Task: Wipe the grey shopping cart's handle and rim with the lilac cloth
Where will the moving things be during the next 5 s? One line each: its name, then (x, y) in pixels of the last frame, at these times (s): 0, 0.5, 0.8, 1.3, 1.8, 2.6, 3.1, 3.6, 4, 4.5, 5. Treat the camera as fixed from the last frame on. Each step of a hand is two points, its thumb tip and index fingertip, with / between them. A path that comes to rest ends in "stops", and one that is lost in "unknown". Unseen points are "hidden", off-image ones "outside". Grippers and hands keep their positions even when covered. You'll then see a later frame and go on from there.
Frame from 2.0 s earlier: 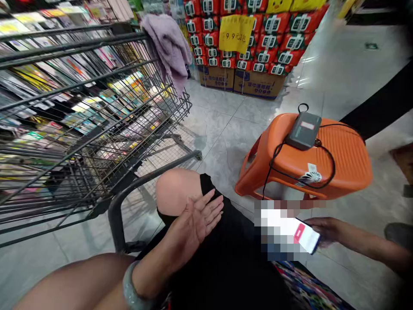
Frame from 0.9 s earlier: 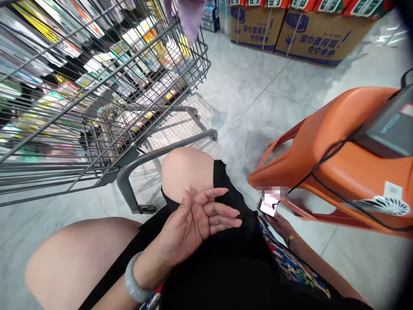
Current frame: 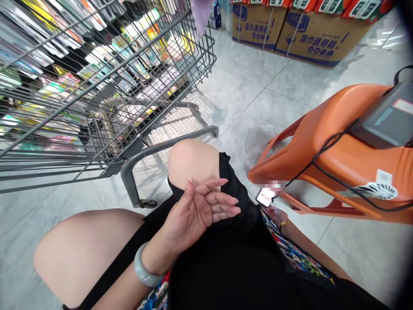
smartphone: (265, 200) (261, 208) hidden hidden hidden hidden hidden hidden hidden hidden hidden
lilac cloth: (201, 12) (201, 12) (201, 12) outside outside outside outside outside outside outside outside
grey shopping cart: (119, 90) (119, 90) (119, 90) (66, 107) (64, 119) (83, 126) (80, 120) (75, 119) (74, 117) (77, 112) (80, 112)
left hand: (190, 179)/(226, 183) (6, 191)/(103, 174) unknown

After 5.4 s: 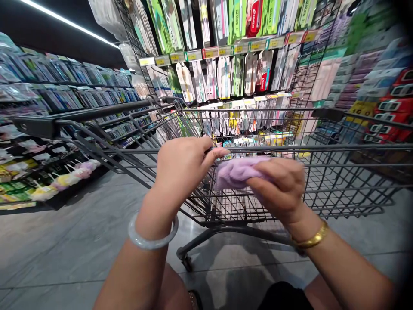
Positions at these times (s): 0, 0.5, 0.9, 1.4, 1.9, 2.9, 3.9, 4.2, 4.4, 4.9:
lilac cloth: (240, 173) (241, 181) (244, 185) (239, 189) (258, 169) (252, 160) (252, 178) (249, 164) (237, 189) (238, 187)
grey shopping cart: (226, 172) (230, 184) (209, 185) (199, 183) (188, 183) (171, 175) (178, 170) (173, 172) stops
left hand: (230, 149)/(204, 160) (208, 159)/(185, 173) (200, 160)/(163, 181) (214, 154)/(192, 171) (205, 146)/(185, 168) (238, 150)/(227, 157) (239, 149)/(232, 150) (234, 147)/(228, 149) stops
right hand: (249, 177)/(247, 180) (252, 182)/(253, 185) (247, 179)/(247, 181) (242, 178)/(236, 179) (262, 166)/(263, 165) (254, 171)/(249, 172) (242, 189)/(239, 193) (250, 177)/(247, 179) (227, 200)/(229, 203) (227, 198)/(228, 203)

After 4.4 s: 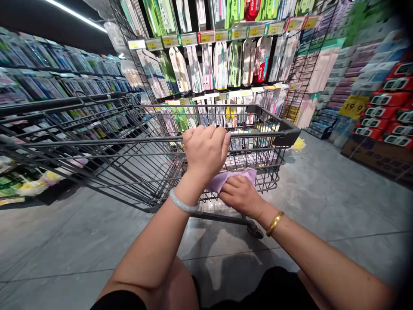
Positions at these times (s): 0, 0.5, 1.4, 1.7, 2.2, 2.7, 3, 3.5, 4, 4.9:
lilac cloth: (232, 178) (233, 177) (239, 178) (248, 169) (255, 156) (253, 149) (264, 145) (279, 139) (307, 129) (306, 146)
left hand: (230, 134)/(223, 139) (232, 135)/(225, 140) (233, 137)/(227, 138) (233, 137)/(227, 139) (238, 138)/(231, 140) (238, 136)/(232, 138) (237, 138)/(231, 138) (236, 136)/(232, 139) (237, 136)/(230, 140) (263, 142)/(250, 152)
right hand: (222, 189)/(224, 193) (223, 188)/(224, 192) (219, 190)/(222, 194) (256, 160)/(250, 155) (260, 150)/(265, 143) (251, 160)/(248, 148) (261, 155)/(259, 146) (273, 146)/(275, 136) (296, 137)/(302, 120) (301, 141)/(304, 129)

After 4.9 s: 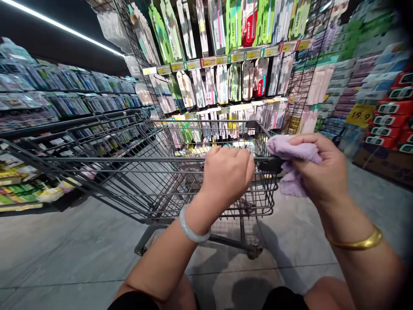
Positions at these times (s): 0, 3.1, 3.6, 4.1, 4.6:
lilac cloth: (294, 160) (249, 163) (247, 163) (248, 150) (249, 152)
grey shopping cart: (171, 177) (174, 170) (175, 170) (176, 169) (185, 167)
left hand: (253, 157)/(243, 166) (243, 144)/(244, 145) unknown
right hand: (290, 156)/(290, 145) (248, 160)/(252, 149) (246, 163)/(249, 150) (247, 156)/(253, 140) (250, 162)/(251, 144)

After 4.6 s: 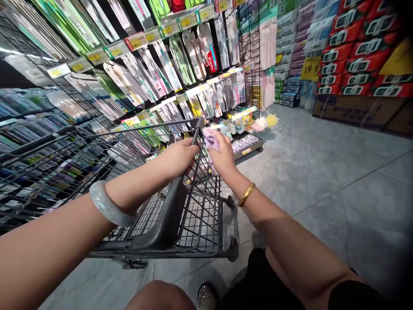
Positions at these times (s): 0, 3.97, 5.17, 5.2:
grey shopping cart: (126, 194) hidden (114, 211) (116, 211)
right hand: (215, 152)/(210, 133) (210, 158)/(203, 138) (215, 146)/(210, 125) (215, 146)/(210, 127)

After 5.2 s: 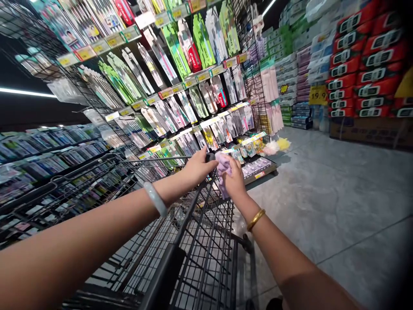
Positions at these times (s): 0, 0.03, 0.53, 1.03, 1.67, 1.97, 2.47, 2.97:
lilac cloth: (223, 171) (224, 173) (225, 180) (227, 180) (228, 193) (227, 187) (227, 195) (231, 204)
grey shopping cart: (139, 231) (140, 231) (143, 230) (143, 232) (139, 244) (140, 244) (143, 246) (144, 247)
left hand: (216, 162)/(207, 147) (217, 162)/(209, 147) (215, 167)/(214, 152) (223, 182)/(222, 159) (223, 183)/(221, 157) (224, 185)/(224, 160) (224, 182)/(218, 155) (223, 182)/(217, 155)
right hand: (225, 173)/(220, 155) (225, 174)/(220, 157) (227, 179)/(223, 164) (222, 180)/(225, 165) (221, 185)/(226, 171) (217, 185)/(225, 166) (219, 187)/(227, 169) (224, 188)/(229, 176)

